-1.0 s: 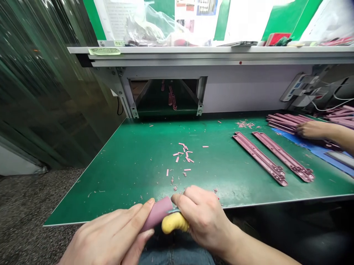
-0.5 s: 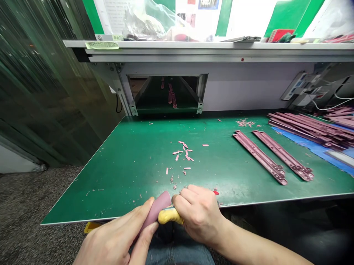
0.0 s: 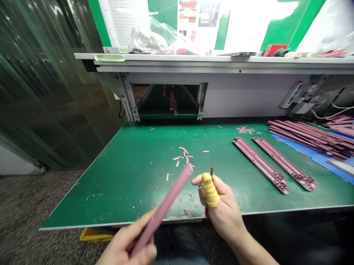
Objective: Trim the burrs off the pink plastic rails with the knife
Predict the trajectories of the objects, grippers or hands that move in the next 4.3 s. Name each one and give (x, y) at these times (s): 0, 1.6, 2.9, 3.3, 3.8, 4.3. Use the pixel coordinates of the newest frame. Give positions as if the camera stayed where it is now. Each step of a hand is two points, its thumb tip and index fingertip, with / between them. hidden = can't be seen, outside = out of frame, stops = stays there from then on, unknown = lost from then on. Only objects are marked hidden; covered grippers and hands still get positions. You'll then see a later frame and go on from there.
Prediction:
pink plastic rail: (161, 211) (136, 201) (261, 152) (264, 152) (262, 148) (262, 148)
red-handled knife: (209, 193) hidden (249, 176) (262, 173) (257, 169) (233, 172)
bunch of pink plastic scraps: (184, 158) (184, 158) (184, 158) (185, 155) (179, 157) (174, 160)
left hand: (156, 233)/(157, 207) (149, 175)/(150, 170) unknown

